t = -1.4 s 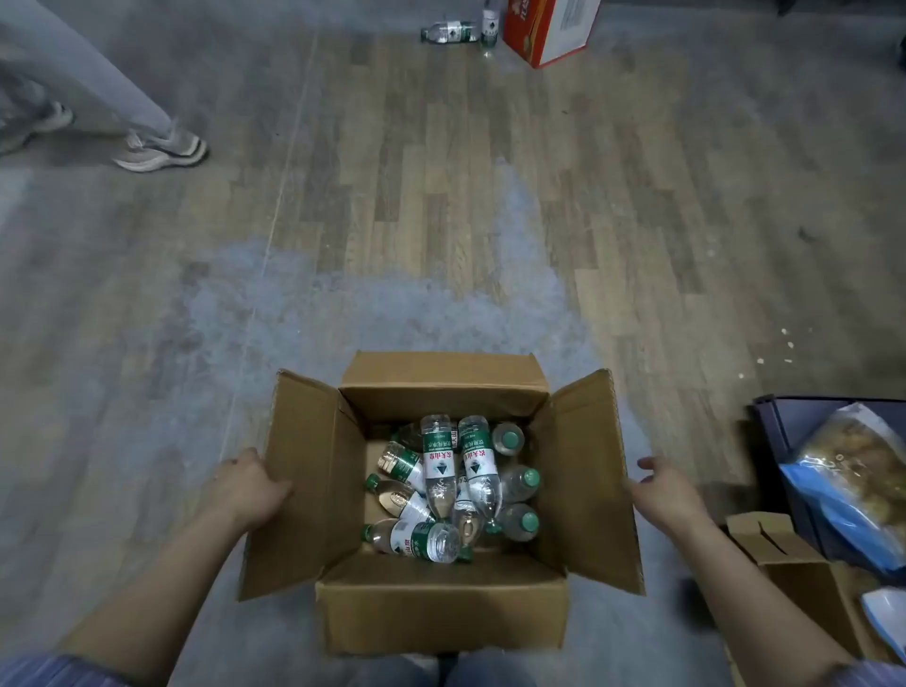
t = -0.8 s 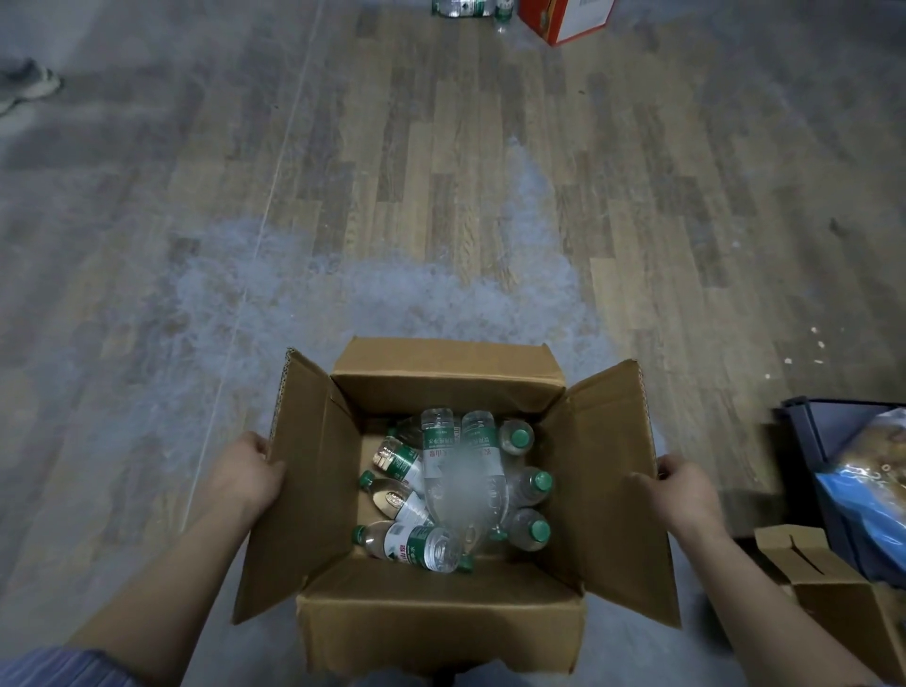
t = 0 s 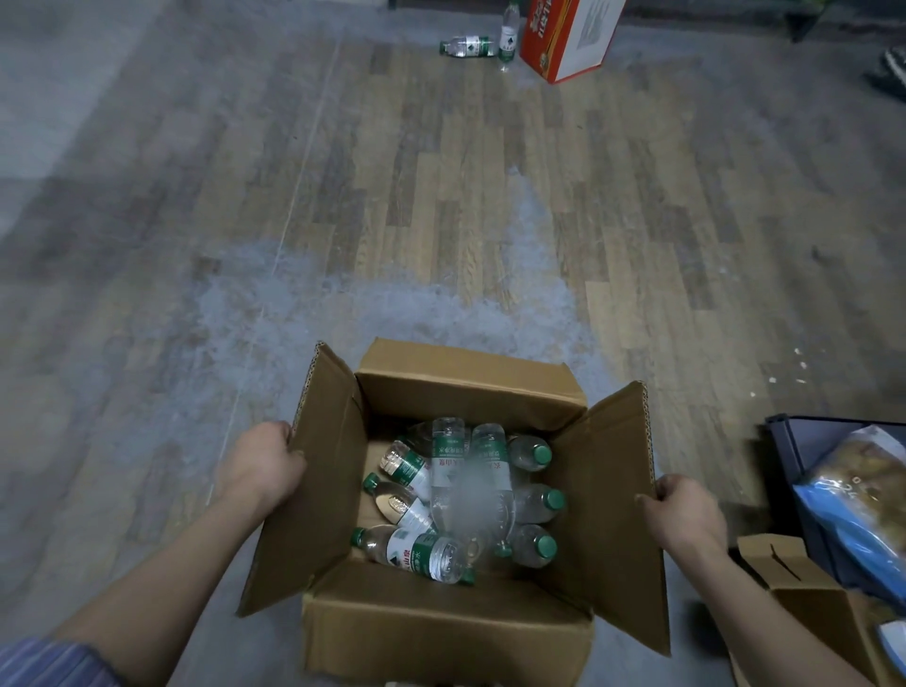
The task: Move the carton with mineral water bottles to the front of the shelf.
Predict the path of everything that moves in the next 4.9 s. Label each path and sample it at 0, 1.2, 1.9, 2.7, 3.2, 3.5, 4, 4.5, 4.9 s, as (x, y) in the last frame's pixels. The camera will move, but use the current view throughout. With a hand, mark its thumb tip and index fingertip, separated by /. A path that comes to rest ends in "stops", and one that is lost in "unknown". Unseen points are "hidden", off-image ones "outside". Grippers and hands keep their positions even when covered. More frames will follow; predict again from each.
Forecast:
brown cardboard carton: (456, 507) (600, 377) outside outside outside outside outside outside outside
green-capped mineral water bottle: (449, 465) (556, 289) outside outside outside outside outside outside outside
green-capped mineral water bottle: (490, 470) (684, 306) outside outside outside outside outside outside outside
left hand: (296, 449)/(289, 458) (111, 128)/(57, 81) outside outside outside outside outside outside outside
right hand: (638, 492)/(650, 511) outside outside outside outside outside outside outside outside

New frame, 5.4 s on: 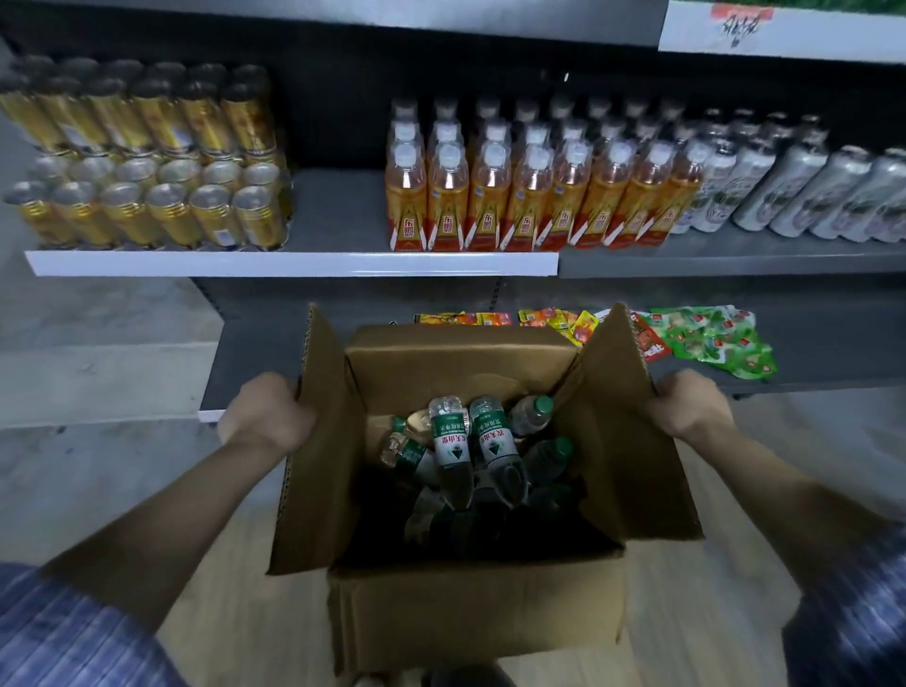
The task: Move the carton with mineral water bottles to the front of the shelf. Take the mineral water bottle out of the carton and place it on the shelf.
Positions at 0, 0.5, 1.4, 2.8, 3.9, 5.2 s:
brown cardboard carton: (474, 484) (492, 436) (490, 446) (491, 430) stops
green-capped mineral water bottle: (452, 450) (471, 411) (466, 417) (477, 418) (465, 431) (467, 371)
green-capped mineral water bottle: (498, 450) (509, 425) (508, 429) stops
left hand: (297, 411)/(291, 426) (329, 385)/(322, 394) (318, 349)/(308, 354) (444, 412)/(462, 396) (449, 444)/(483, 433) (459, 395)/(471, 350)
right hand: (647, 407)/(658, 416) (646, 370)/(653, 375) (666, 378)/(673, 369) (590, 437)/(583, 406) (541, 417)/(532, 390) (574, 339)/(561, 307)

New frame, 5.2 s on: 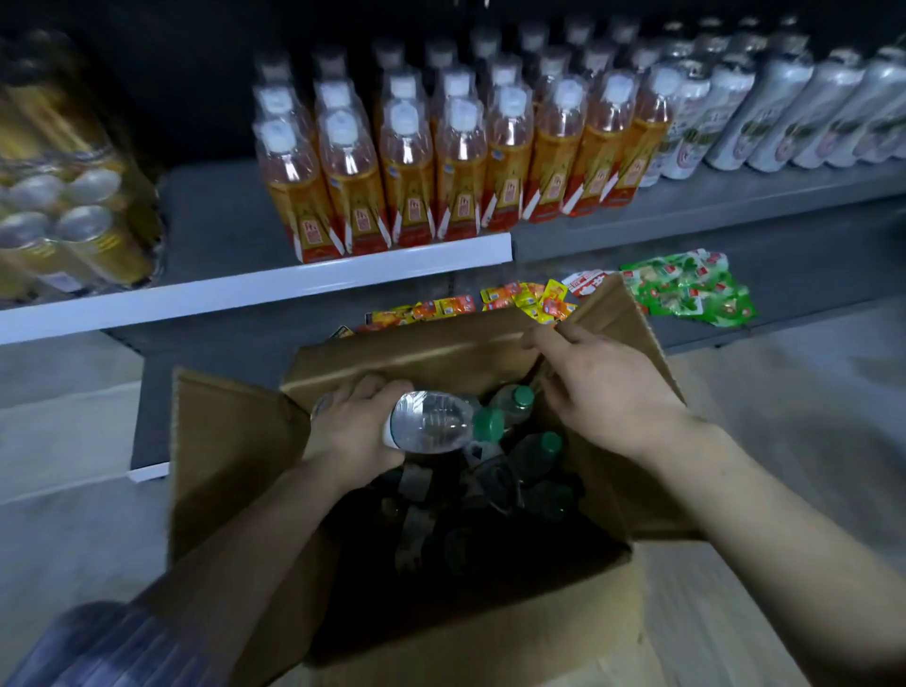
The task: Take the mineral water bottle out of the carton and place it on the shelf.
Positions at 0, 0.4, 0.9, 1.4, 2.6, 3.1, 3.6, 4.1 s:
green-capped mineral water bottle: (411, 422) (350, 372) (178, 365) outside hidden hidden hidden outside
left hand: (406, 452)/(415, 387) (373, 422)/(342, 356) (247, 396)/(185, 330) outside outside unknown
right hand: (541, 372)/(519, 329) (521, 320)/(488, 265) (376, 293)/(336, 243) (14, 306)/outside outside outside outside outside

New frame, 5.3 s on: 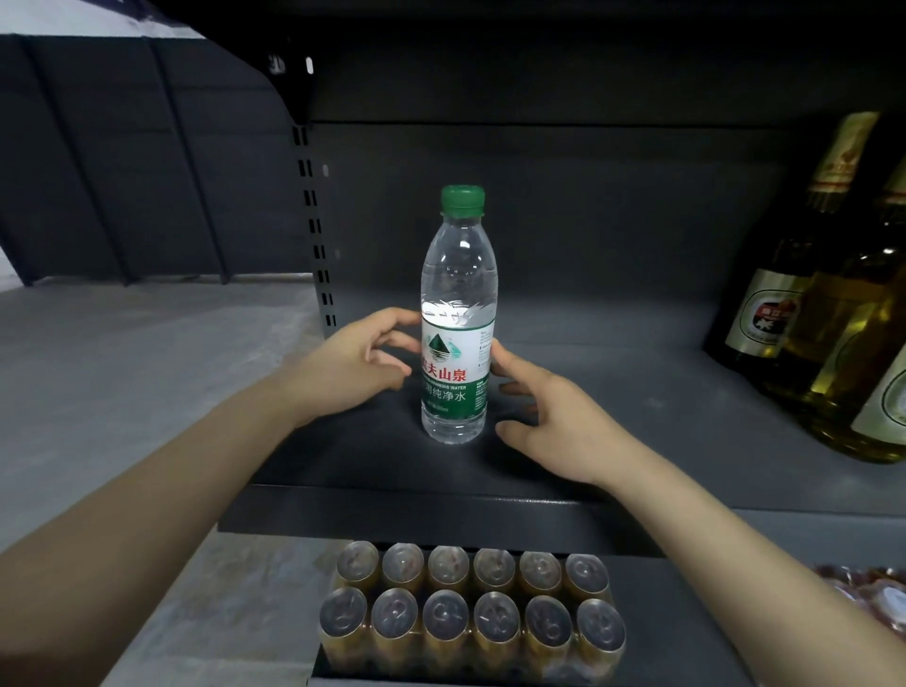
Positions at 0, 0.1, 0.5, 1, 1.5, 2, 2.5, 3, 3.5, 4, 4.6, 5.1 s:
green-capped mineral water bottle: (457, 316) (454, 316) (441, 316) (444, 315) (440, 308) (438, 289) (435, 278) stops
left hand: (409, 376)/(431, 320) (401, 382)/(428, 324) (386, 407)/(414, 319) (365, 396)/(389, 370) (371, 391)/(395, 368) (378, 381)/(400, 366) (386, 366)/(407, 355) (418, 374)/(439, 361) (510, 404)/(523, 377) (604, 489)/(611, 446) outside/(672, 620) outside
right hand: (495, 423)/(482, 328) (489, 416)/(477, 325) (477, 388)/(450, 314) (436, 418)/(457, 358) (432, 399)/(462, 360) (427, 370)/(459, 336) (427, 354)/(457, 326) (464, 361)/(488, 327) (568, 404)/(578, 372) (692, 464)/(685, 424) (783, 604)/(766, 545) outside

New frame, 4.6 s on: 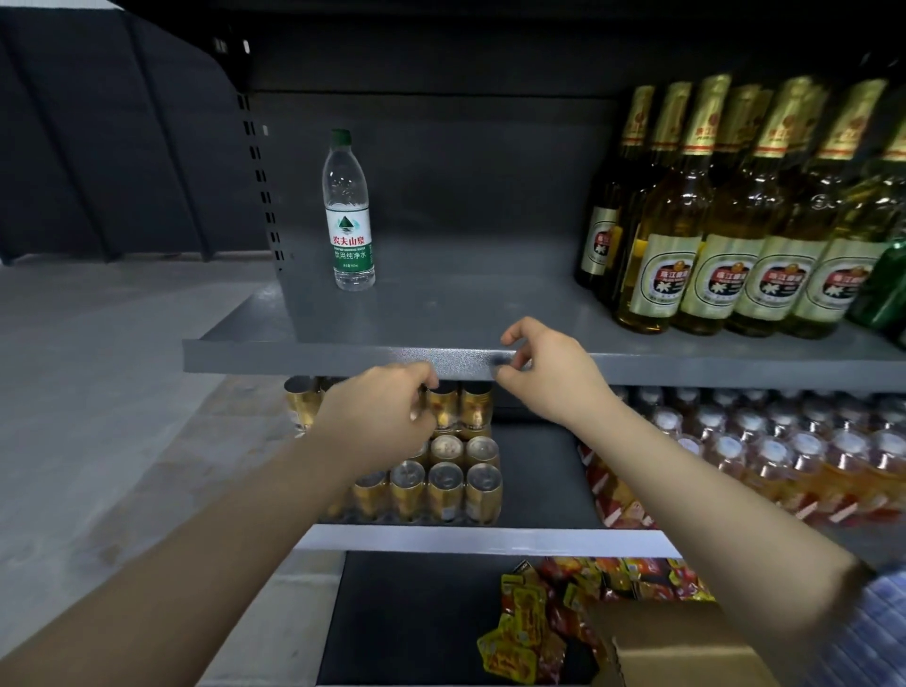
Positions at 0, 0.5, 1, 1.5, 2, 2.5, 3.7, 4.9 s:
left hand: (424, 394)/(438, 373) (477, 505)/(489, 486) (680, 618)/(679, 585) outside/(877, 672) outside outside outside outside
right hand: (497, 362)/(500, 338) (605, 466)/(609, 433) (854, 589)/(848, 554) outside outside outside outside outside

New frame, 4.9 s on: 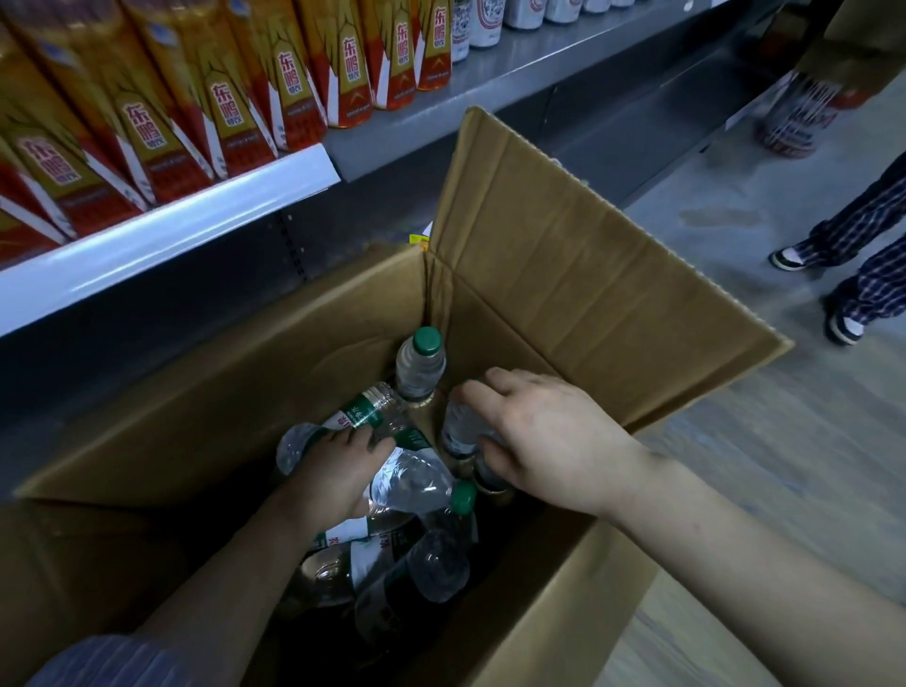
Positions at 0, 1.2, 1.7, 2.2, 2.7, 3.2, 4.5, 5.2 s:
green-capped mineral water bottle: (375, 472) outside hidden hidden hidden hidden hidden hidden
left hand: (328, 561)/(364, 475) (36, 531)/outside unknown

